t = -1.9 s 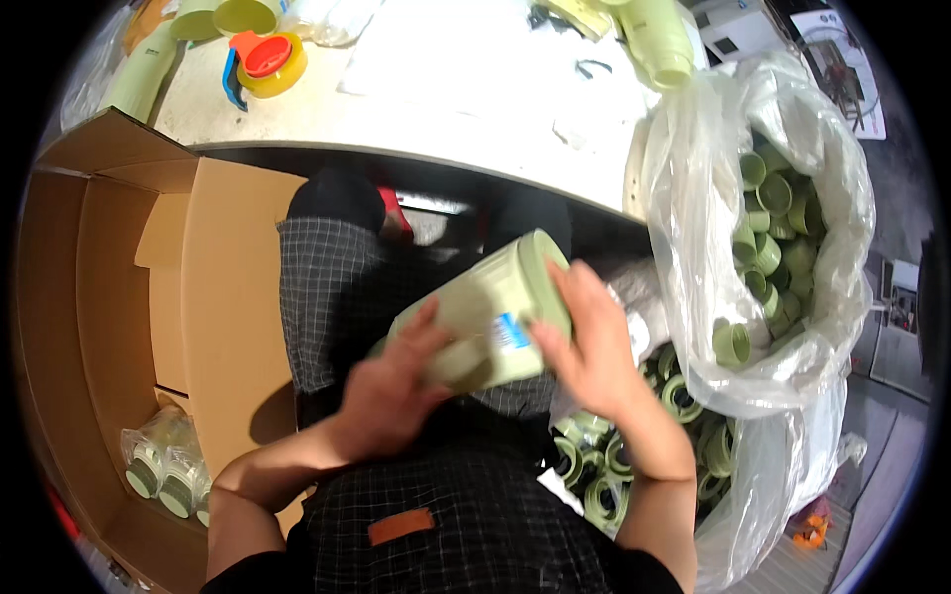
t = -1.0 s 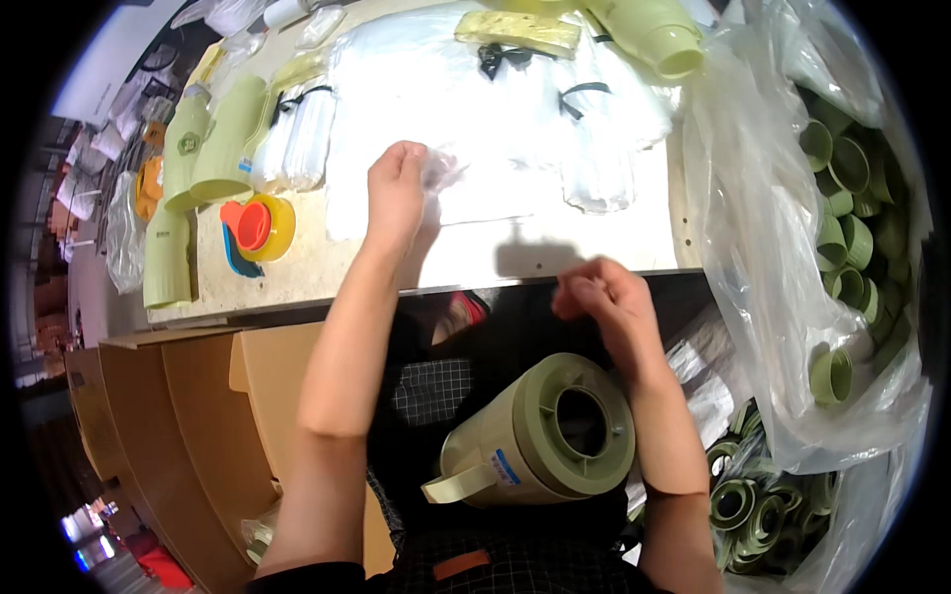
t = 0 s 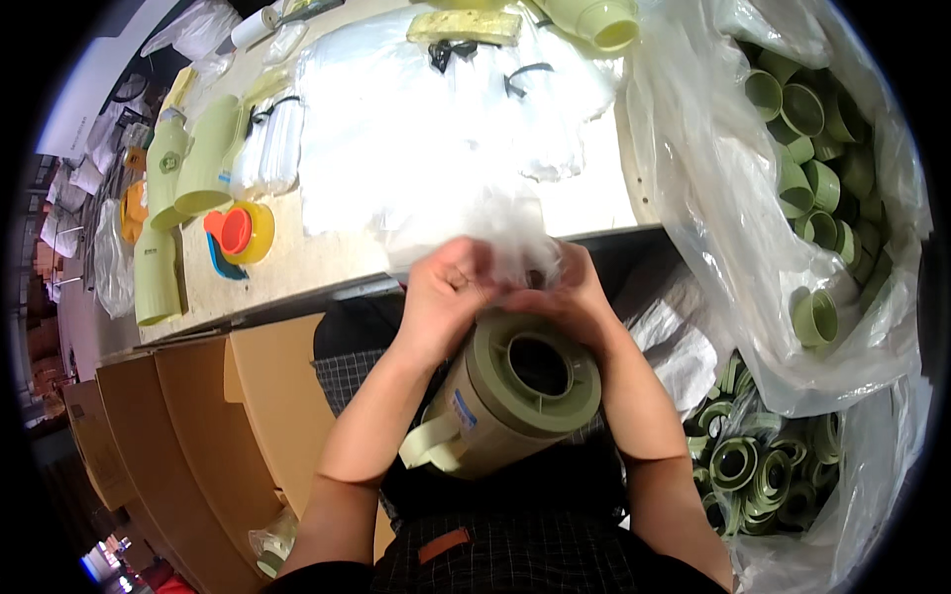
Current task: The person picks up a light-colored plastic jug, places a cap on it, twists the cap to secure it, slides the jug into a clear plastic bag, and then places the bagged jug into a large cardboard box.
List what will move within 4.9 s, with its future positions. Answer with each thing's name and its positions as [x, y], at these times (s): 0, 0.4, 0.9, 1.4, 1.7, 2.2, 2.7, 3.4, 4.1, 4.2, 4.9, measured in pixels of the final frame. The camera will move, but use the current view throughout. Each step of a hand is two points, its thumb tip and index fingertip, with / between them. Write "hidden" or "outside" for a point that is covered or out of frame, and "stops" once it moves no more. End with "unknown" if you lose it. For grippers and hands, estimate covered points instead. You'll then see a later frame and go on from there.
light green plastic jug: [498, 398] [498, 398] [275, 434] [334, 493] [345, 535] hidden hidden hidden hidden hidden hidden
light green plastic jug: [587, 15] [587, 15] [587, 15] [587, 15] [587, 15] outside [514, 442] [447, 468] [537, 466] [539, 444] [459, 425]
green cup-shaped cap: [814, 318] [814, 318] [814, 318] [814, 318] [814, 318] [814, 318] [820, 318] [552, 491] [485, 499] [476, 500] [435, 501]
clear plastic bag: [483, 238] [511, 312] [259, 439] [333, 487] [342, 531] hidden hidden hidden hidden hidden hidden
left hand: [487, 276]/[481, 263] [442, 342]/[425, 303] [293, 508]/[265, 499] [300, 510]/[301, 507] [324, 524]/[317, 515] [275, 418]/[260, 395] [417, 403]/[429, 402] [349, 402]/[368, 387] [480, 473]/[482, 426] [470, 456]/[467, 392] [382, 449]/[396, 405]
right hand: [531, 261]/[530, 247] [605, 342]/[612, 339] [430, 533]/[380, 484] [438, 480]/[404, 438] [449, 196]/[466, 160] [633, 34]/[671, 19] [792, 322]/[811, 309] [570, 523]/[565, 453] [680, 401]/[672, 399] [690, 412]/[693, 395] [596, 386]/[621, 359]

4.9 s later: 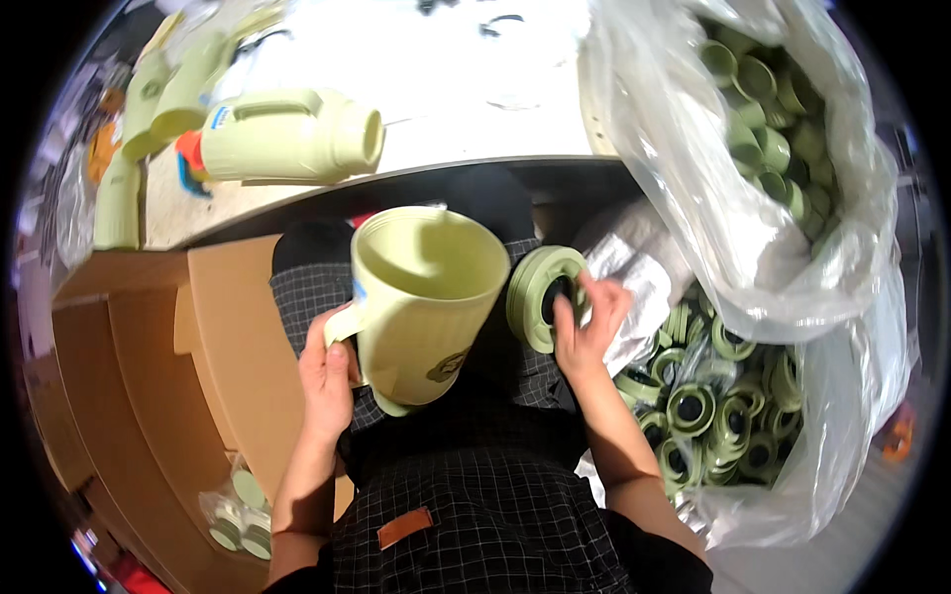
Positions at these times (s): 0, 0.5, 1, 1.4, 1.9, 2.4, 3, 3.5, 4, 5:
light green plastic jug: [421, 304] [394, 345] [379, 368] [427, 360] [422, 362] [427, 331] [504, 272] [471, 277] [458, 284] [468, 284]
light green plastic jug: [285, 137] [285, 137] [285, 137] [285, 137] [285, 137] [264, 209] [315, 16] [315, 16] [267, 36] [289, 70]
green cup-shaped cap: [392, 404] hidden hidden hidden hidden [358, 385] hidden hidden hidden hidden
green ring-shaped base lid: [545, 298] [489, 285] [493, 303] [528, 305] [527, 317] [534, 285] [526, 277] [521, 270] [516, 271] [503, 265]
clear plastic bag: hidden hidden hidden hidden hidden hidden hidden hidden [363, 83] [441, 119]
left hand: [337, 342]/[352, 307] [385, 349]/[399, 315] [401, 360]/[402, 327] [425, 381]/[414, 341] [427, 385]/[417, 338] [190, 214]/[202, 204] [411, 122]/[422, 129] [396, 129]/[397, 135] [253, 88]/[260, 91] [457, 132]/[443, 137]
right hand: [551, 300]/[576, 267] [505, 371]/[486, 286] [503, 372]/[486, 295] [599, 182]/[534, 201] [487, 216]/[476, 262] [483, 203]/[474, 248] [472, 216]/[460, 231] [472, 216]/[459, 222] [468, 215]/[459, 222] [469, 139]/[471, 141]

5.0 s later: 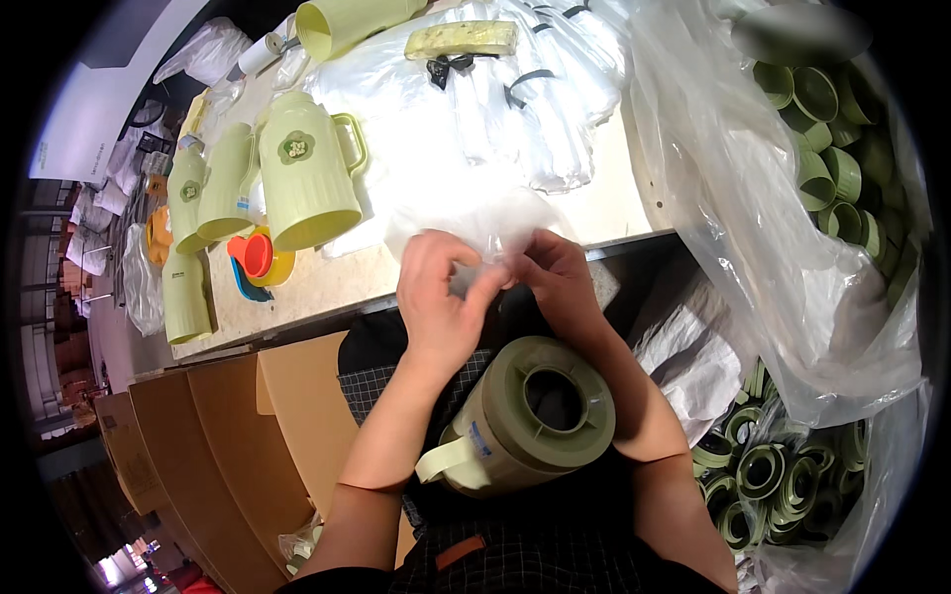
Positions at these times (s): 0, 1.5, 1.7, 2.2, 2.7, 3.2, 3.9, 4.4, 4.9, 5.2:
light green plastic jug: [513, 423] [270, 484] [347, 486] hidden hidden hidden hidden hidden hidden hidden
light green plastic jug: [306, 171] [306, 171] [306, 171] [315, 170] [295, 328] [438, 285] [405, 385] [435, 370] [467, 438] [521, 433]
green cup-shaped cap: hidden [305, 542] [344, 501] hidden hidden hidden hidden hidden hidden hidden
green cup-shaped cap: hidden hidden hidden hidden [821, 172] [642, 249] [512, 475] [473, 471] [456, 488] [444, 500]
green ring-shaped base lid: [548, 401] [246, 436] hidden hidden hidden hidden hidden hidden hidden hidden
green ring-shaped base lid: hidden hidden hidden hidden hidden hidden hidden [728, 374] [488, 373] [584, 400]
clear plastic bag: [478, 226] [279, 468] [352, 476] hidden hidden hidden hidden hidden hidden hidden
left hand: [491, 256]/[478, 261] [304, 521]/[288, 521] [340, 516]/[335, 517] [270, 483]/[255, 479] [273, 403]/[271, 387] [321, 356]/[338, 327] [322, 414]/[352, 402] [398, 445]/[393, 410] [420, 487]/[435, 437] [446, 472]/[458, 458]
right hand: [508, 253]/[512, 252] [415, 552]/[367, 527] [426, 488]/[396, 459] [340, 207]/[320, 169] [803, 145]/[817, 149] [707, 243]/[651, 209] [645, 422]/[654, 395] [728, 382]/[736, 378] [537, 518]/[532, 475] [556, 517]/[551, 470]

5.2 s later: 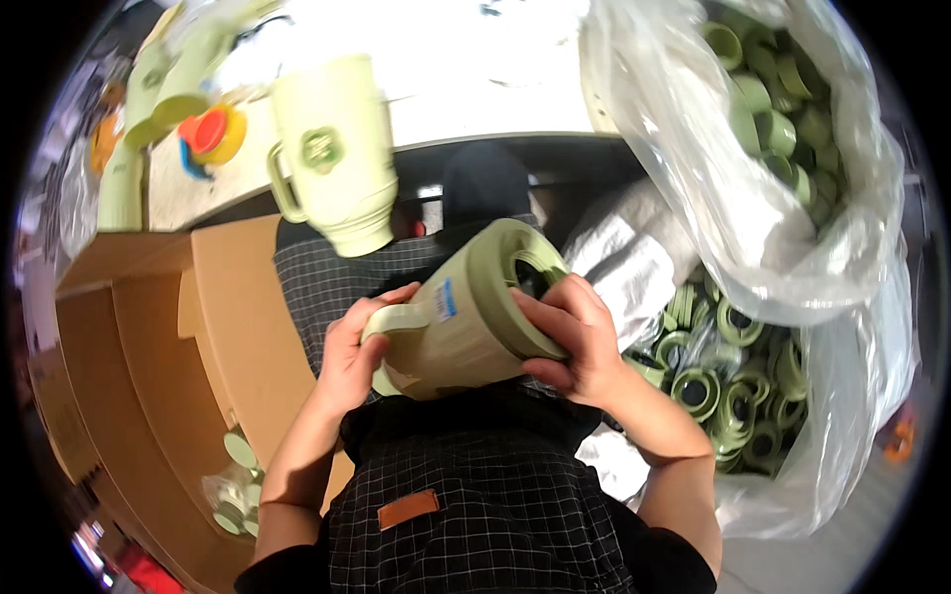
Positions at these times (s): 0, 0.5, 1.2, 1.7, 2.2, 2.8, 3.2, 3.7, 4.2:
light green plastic jug: [461, 319] [477, 302] [459, 292] [394, 281] [416, 274] [461, 278] stops
light green plastic jug: [336, 151] [336, 151] [336, 149] [314, 30] stops
green cup-shaped cap: [385, 380] [383, 376] [381, 369] hidden hidden [398, 357] stops
green ring-shaped base lid: [523, 290] [545, 243] [516, 243] [412, 232] [427, 228] [512, 216] stops
clear plastic bag: hidden hidden hidden [646, 325] [683, 330] [553, 33] [374, 46] [369, 41] [448, 102]
left hand: [391, 331]/[403, 318] [434, 372]/[416, 315] [257, 143]/[267, 129] [257, 149]/[257, 137] [368, 306]/[355, 265] [414, 127]/[373, 59] [330, 69]/[328, 42] [374, 73]/[365, 42] [370, 144]/[365, 106]
right hand: [518, 365]/[514, 293] [505, 308]/[500, 234] [585, 241]/[561, 215] [614, 330]/[635, 320] [706, 342]/[713, 358] [619, 44]/outside [466, 61]/[489, 40] [448, 52]/[489, 33] [561, 69]/[568, 68]

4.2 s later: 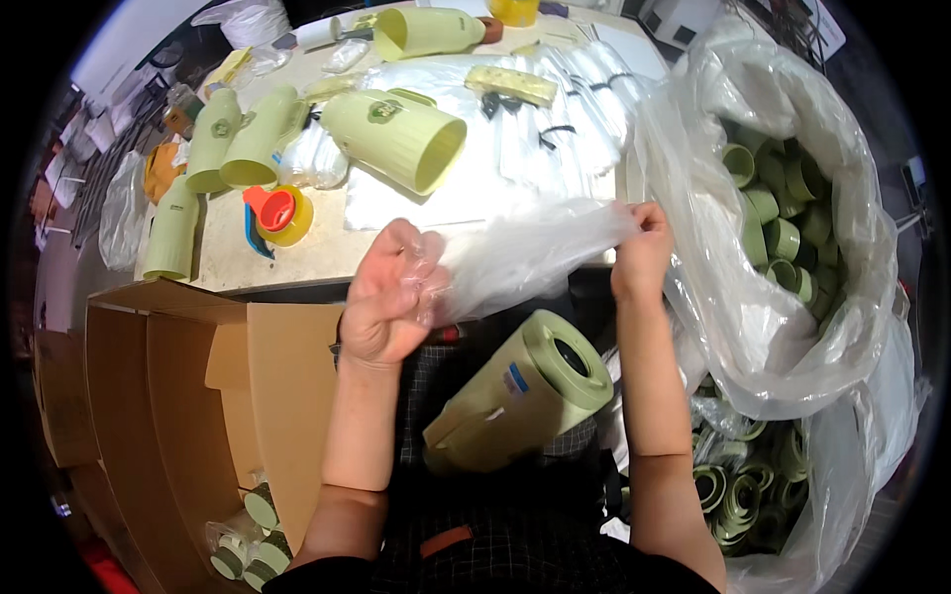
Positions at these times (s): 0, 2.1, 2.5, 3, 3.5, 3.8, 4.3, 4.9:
light green plastic jug: [394, 137] [493, 411] [450, 301] [436, 342] [511, 409] [478, 390] [470, 388] [508, 418]
green cup-shaped cap: hidden [766, 242] [745, 242] [589, 349] [490, 437] [445, 470] [440, 469] hidden
green ring-shaped base lid: hidden hidden hidden hidden [642, 470] [654, 467] [576, 391] [566, 389]
left hand: [459, 282]/[456, 245] [407, 390]/[418, 373] [355, 321]/[376, 300] [342, 365]/[352, 331] [531, 416]/[512, 313] [433, 409]/[424, 371] [405, 408]/[411, 387] [457, 430]/[463, 408]
right hand: [608, 211]/[613, 209] [683, 240]/[692, 232] [749, 248]/[757, 242] [597, 354]/[572, 318] [633, 461]/[651, 449] [633, 477]/[646, 462] [577, 397]/[600, 375] [565, 456]/[557, 394]

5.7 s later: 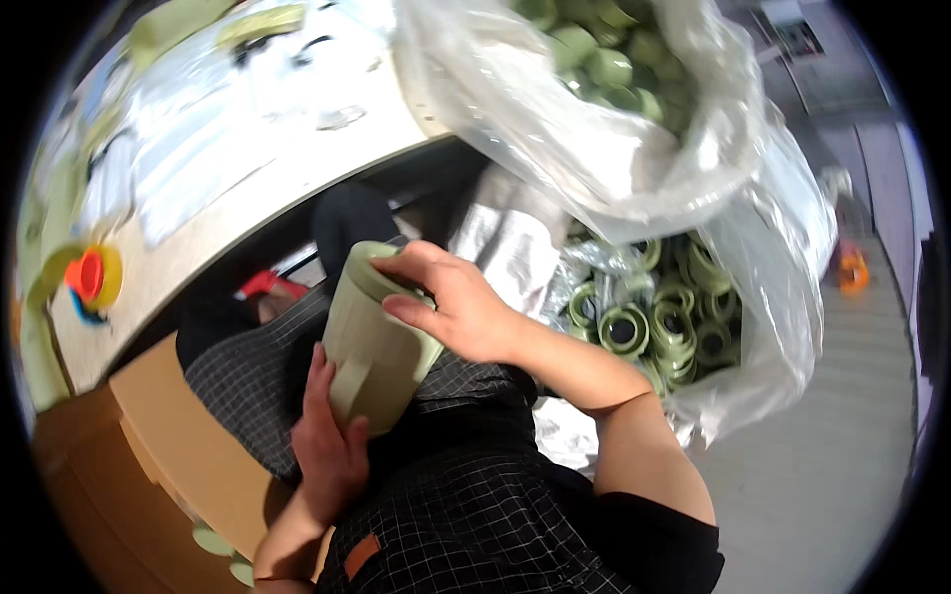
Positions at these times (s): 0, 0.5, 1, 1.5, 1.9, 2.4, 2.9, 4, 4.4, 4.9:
light green plastic jug: [379, 342] [387, 337] [381, 345] [381, 345] [381, 345] [381, 345] [329, 341] [155, 448] hidden hidden
light green plastic jug: [61, 210] [61, 210] [61, 210] [61, 210] [61, 210] [61, 210] [61, 210] [61, 210] [70, 173] [68, 182]
green ring-shaped base lid: [394, 282] [419, 282] [432, 282] [432, 282] [432, 282] [432, 282] [333, 289] hidden hidden hidden
clear plastic bag: [606, 264] [632, 287] [318, 80] [258, 171] [240, 159] [352, 168] [304, 291] [153, 447] hidden hidden
left hand: [351, 405]/[320, 352] [340, 398]/[323, 351] [250, 291]/[234, 254] [204, 252]/[193, 251] [206, 190]/[214, 177] [298, 231]/[291, 215] [302, 413]/[260, 405] [128, 471]/[121, 478] [100, 203]/[83, 221] unknown
right hand: [403, 322]/[385, 273] [623, 249]/[611, 255] [309, 147]/[308, 111] [326, 133]/[347, 127] [318, 154]/[336, 146] [428, 139]/[437, 137] [387, 356]/[374, 336] [323, 343]/[310, 332] [326, 323]/[315, 310] [595, 83]/[624, 78]

